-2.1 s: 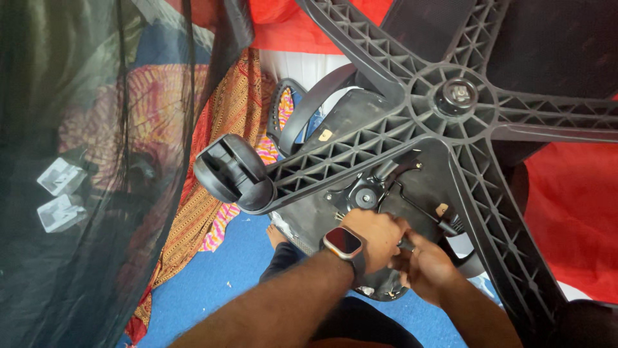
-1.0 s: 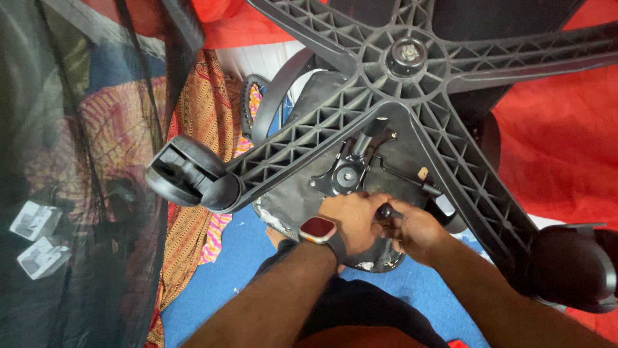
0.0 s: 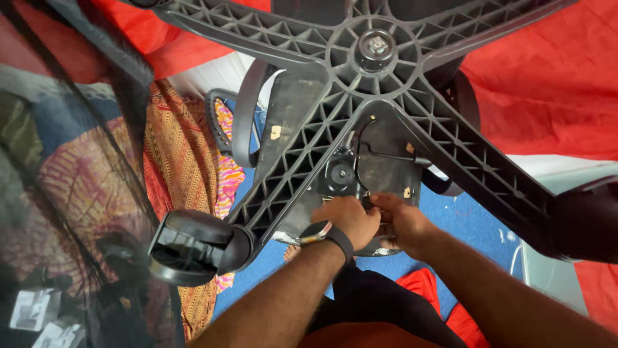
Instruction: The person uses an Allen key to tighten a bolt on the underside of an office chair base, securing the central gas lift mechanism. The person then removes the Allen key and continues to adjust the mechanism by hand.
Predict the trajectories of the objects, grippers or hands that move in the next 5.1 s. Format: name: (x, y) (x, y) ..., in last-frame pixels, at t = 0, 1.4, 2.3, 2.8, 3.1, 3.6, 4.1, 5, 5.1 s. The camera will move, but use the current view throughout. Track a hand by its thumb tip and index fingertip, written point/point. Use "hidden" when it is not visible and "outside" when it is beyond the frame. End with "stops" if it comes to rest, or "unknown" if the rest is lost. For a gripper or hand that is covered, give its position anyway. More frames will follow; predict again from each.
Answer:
black-handled hex key tool: (368, 202) (348, 245) (334, 248) (340, 251) (356, 261) (376, 277) (384, 234) (355, 212) (355, 208)
black five-leg chair base with casters: (374, 54) (374, 54) (374, 54) (374, 54) (417, 37) (437, 33) (480, 40) (452, 3) (452, 3)
small metal bolt: hidden (395, 183) (367, 202) hidden hidden hidden hidden hidden hidden
left hand: (374, 211)/(356, 218) (302, 251)/(297, 265) (324, 258)/(311, 277) (342, 272)/(325, 272) (228, 181)/(285, 193) (315, 231)/(368, 221) (515, 299)/(504, 242) (336, 147)/(350, 153) (330, 136)/(346, 142)
right hand: (378, 197)/(369, 201) (398, 187)/(405, 184) (375, 206)/(384, 206) (332, 238)/(331, 221) (346, 252)/(346, 231) (364, 256)/(359, 250) (394, 244)/(382, 236) (352, 220)/(352, 209) (353, 215)/(357, 206)

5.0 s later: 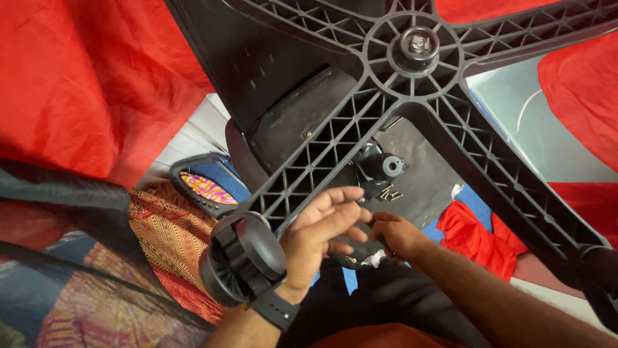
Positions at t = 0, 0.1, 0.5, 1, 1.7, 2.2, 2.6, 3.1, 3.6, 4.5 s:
black-handled hex key tool: (372, 222) (369, 218) (372, 214) (377, 218) (383, 211) (382, 212) (382, 212) (387, 211) (398, 210) (404, 206)
left hand: (350, 206)/(358, 194) (341, 201)/(351, 188) (338, 204)/(344, 192) (362, 225)/(362, 225) (388, 239)/(387, 206) (384, 239)/(382, 208) (385, 241)/(381, 208) (384, 237)/(378, 209) (400, 239)/(396, 206) (402, 217)/(407, 200)
right hand: (374, 233)/(366, 220) (373, 229)/(370, 214) (374, 227)/(375, 208) (383, 215)/(375, 219) (385, 211)/(389, 210) (382, 214)/(387, 210) (381, 214)/(385, 211) (380, 221)/(392, 202) (397, 229)/(386, 211) (401, 214)/(399, 192)

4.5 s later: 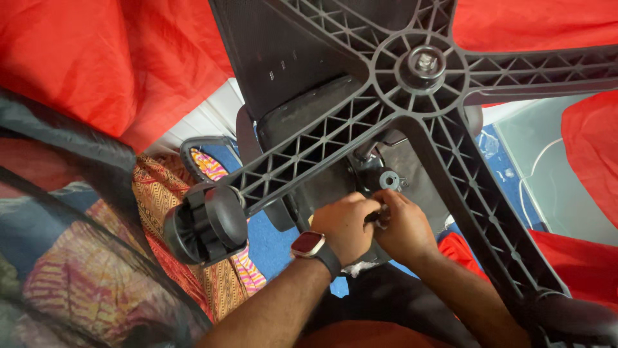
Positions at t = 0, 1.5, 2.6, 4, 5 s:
black-handled hex key tool: (374, 215) (372, 207) (372, 194) stops
left hand: (370, 223)/(377, 209) (359, 212)/(368, 207) (372, 246)/(364, 193) (369, 249)/(361, 198) (371, 248)/(358, 195)
right hand: (370, 222)/(373, 201) (366, 219)/(371, 199) (370, 200)/(365, 180) (367, 203)/(362, 186) (364, 207)/(361, 191)

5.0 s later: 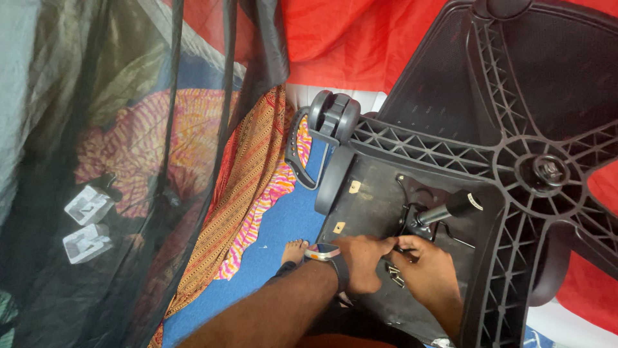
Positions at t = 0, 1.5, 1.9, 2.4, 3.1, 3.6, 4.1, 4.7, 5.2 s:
black-handled hex key tool: (400, 248) (380, 255) (378, 252) (378, 249) (374, 253) (377, 255) (378, 258) stops
left hand: (372, 280)/(394, 238) (357, 279)/(380, 249) (355, 277)/(378, 239) (357, 271)/(374, 246) (359, 276)/(376, 249) (366, 274)/(372, 251) (368, 276)/(376, 256) stops
right hand: (389, 253)/(395, 243) (371, 259)/(384, 253) (369, 255)/(387, 252) (369, 253)/(394, 246) (364, 249)/(378, 251) (371, 253)/(381, 260) (368, 256)/(386, 258) (367, 259)/(387, 258) (374, 263)/(389, 257)

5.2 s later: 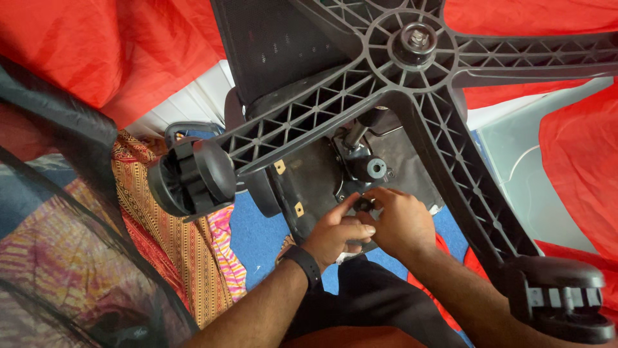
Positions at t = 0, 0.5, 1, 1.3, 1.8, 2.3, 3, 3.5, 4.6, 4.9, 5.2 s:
left hand: (369, 230)/(356, 198) (367, 225)/(353, 198) (355, 223)/(342, 201) (339, 199)/(346, 225) (348, 201)/(355, 226) (351, 201)/(351, 228) (352, 196)/(350, 227) (351, 200)/(353, 225) stops
right hand: (361, 215)/(368, 197) (361, 218)/(364, 195) (359, 211)/(368, 197) (356, 218)/(363, 203) (353, 212)/(367, 210) (351, 215)/(363, 209) (355, 214)/(362, 206) (353, 212)/(365, 206) (352, 215)/(362, 206) (351, 220)/(358, 206) (349, 216)/(364, 206)

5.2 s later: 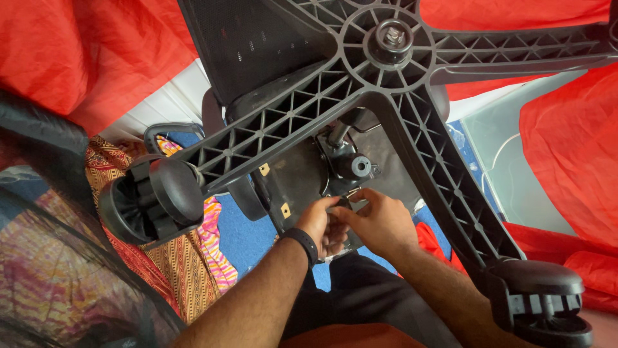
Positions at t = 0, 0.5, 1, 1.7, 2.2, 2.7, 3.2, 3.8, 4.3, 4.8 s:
right hand: (338, 214)/(353, 203) (340, 219)/(346, 201) (341, 214)/(352, 205) (338, 211)/(354, 202) (338, 218)/(342, 207) (340, 218)/(349, 209) stops

